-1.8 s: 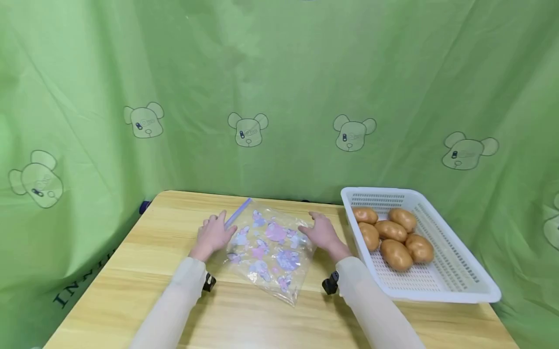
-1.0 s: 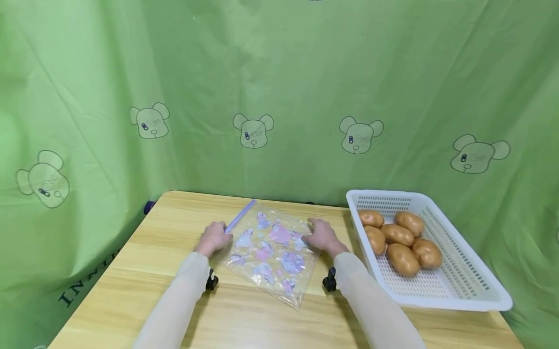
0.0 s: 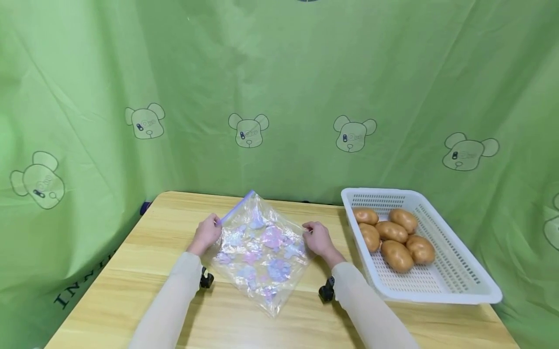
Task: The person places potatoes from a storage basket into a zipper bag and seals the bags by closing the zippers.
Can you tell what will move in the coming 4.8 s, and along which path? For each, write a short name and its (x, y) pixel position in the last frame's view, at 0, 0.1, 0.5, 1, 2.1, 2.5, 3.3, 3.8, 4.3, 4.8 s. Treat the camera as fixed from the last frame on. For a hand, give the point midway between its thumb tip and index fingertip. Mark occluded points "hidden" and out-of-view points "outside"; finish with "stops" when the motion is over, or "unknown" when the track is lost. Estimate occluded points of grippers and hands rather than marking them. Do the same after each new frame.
clear patterned zipper bag: (261, 252) (260, 252) (257, 252) (256, 249) (268, 256) (269, 258) (266, 253) (262, 252) (251, 256) (244, 256)
left hand: (235, 223) (234, 221) (234, 214) (241, 208) (263, 206) (265, 205) (239, 193) (242, 198) (242, 194) (248, 190)
right hand: (318, 229) (317, 230) (316, 236) (315, 230) (307, 190) (309, 191) (318, 194) (320, 199) (307, 210) (297, 230)

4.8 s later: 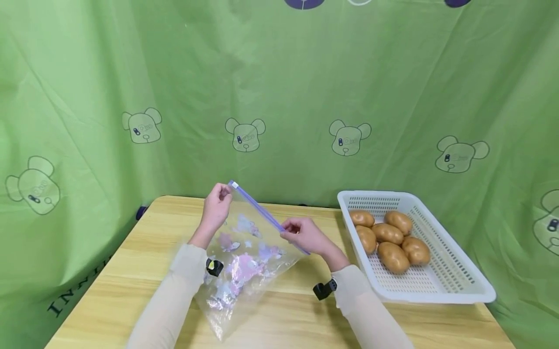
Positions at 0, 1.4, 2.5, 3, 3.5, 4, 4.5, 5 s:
clear patterned zipper bag: (242, 259) (246, 241) (256, 243) (255, 243) (254, 244) (258, 242) stops
left hand: (245, 193) (283, 220) (286, 225) (286, 224) (284, 225) (276, 224) (275, 224) (268, 223)
right hand: (294, 233) (292, 238) (290, 243) (292, 245) (294, 245) (302, 242) (305, 235) (309, 230)

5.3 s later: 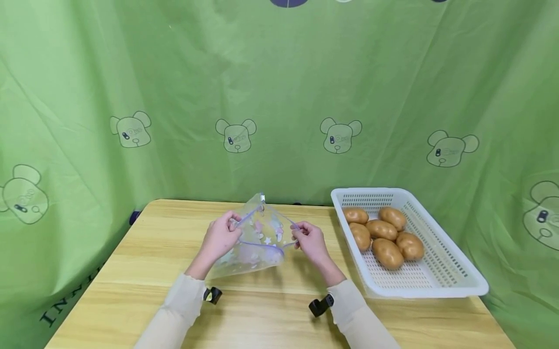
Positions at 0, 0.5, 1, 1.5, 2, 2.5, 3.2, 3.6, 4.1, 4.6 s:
left hand: (256, 225) (254, 226) (248, 218) (246, 217) (244, 215) (254, 215) (256, 216) (259, 217) stops
right hand: (305, 228) (306, 225) (307, 224) (310, 222) (308, 225) (300, 229) (324, 203) (353, 198) (364, 212) (364, 222)

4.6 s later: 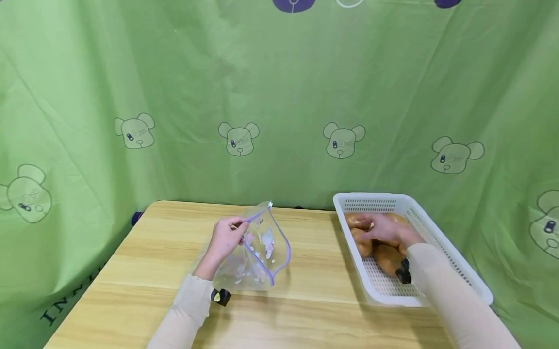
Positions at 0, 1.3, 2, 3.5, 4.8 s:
brown potato: (362, 242) (363, 242) (364, 240) (347, 221) (290, 240)
left hand: (264, 223) (264, 223) (265, 223) (269, 222) (275, 219)
right hand: (367, 228) (371, 235) (372, 233) (358, 215) (301, 236)

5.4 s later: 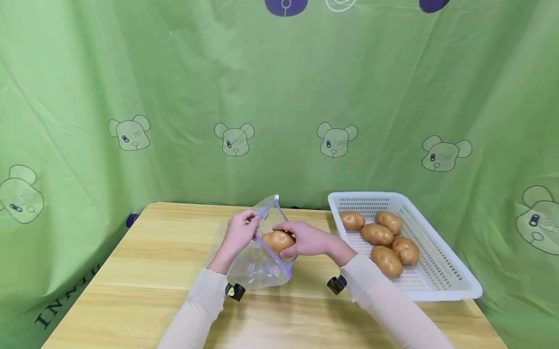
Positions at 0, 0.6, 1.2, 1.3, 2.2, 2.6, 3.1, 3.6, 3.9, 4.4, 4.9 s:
brown potato: (279, 243) (275, 244) (274, 241) (271, 241) (263, 241) stops
right hand: (290, 240) (287, 240) (287, 235) (289, 234) (348, 220) (375, 229) (388, 239) (392, 244) (393, 247) (395, 254) (389, 251)

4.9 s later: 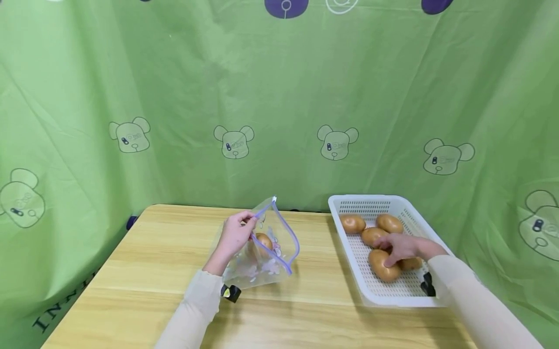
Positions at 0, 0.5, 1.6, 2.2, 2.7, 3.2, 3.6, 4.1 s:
brown potato: (384, 265) (381, 264) (373, 256) (366, 244) (355, 224) (322, 227) (298, 236) (284, 245)
right hand: (389, 255) (387, 254) (378, 248) (374, 234) (364, 218) (329, 221) (307, 231) (294, 242)

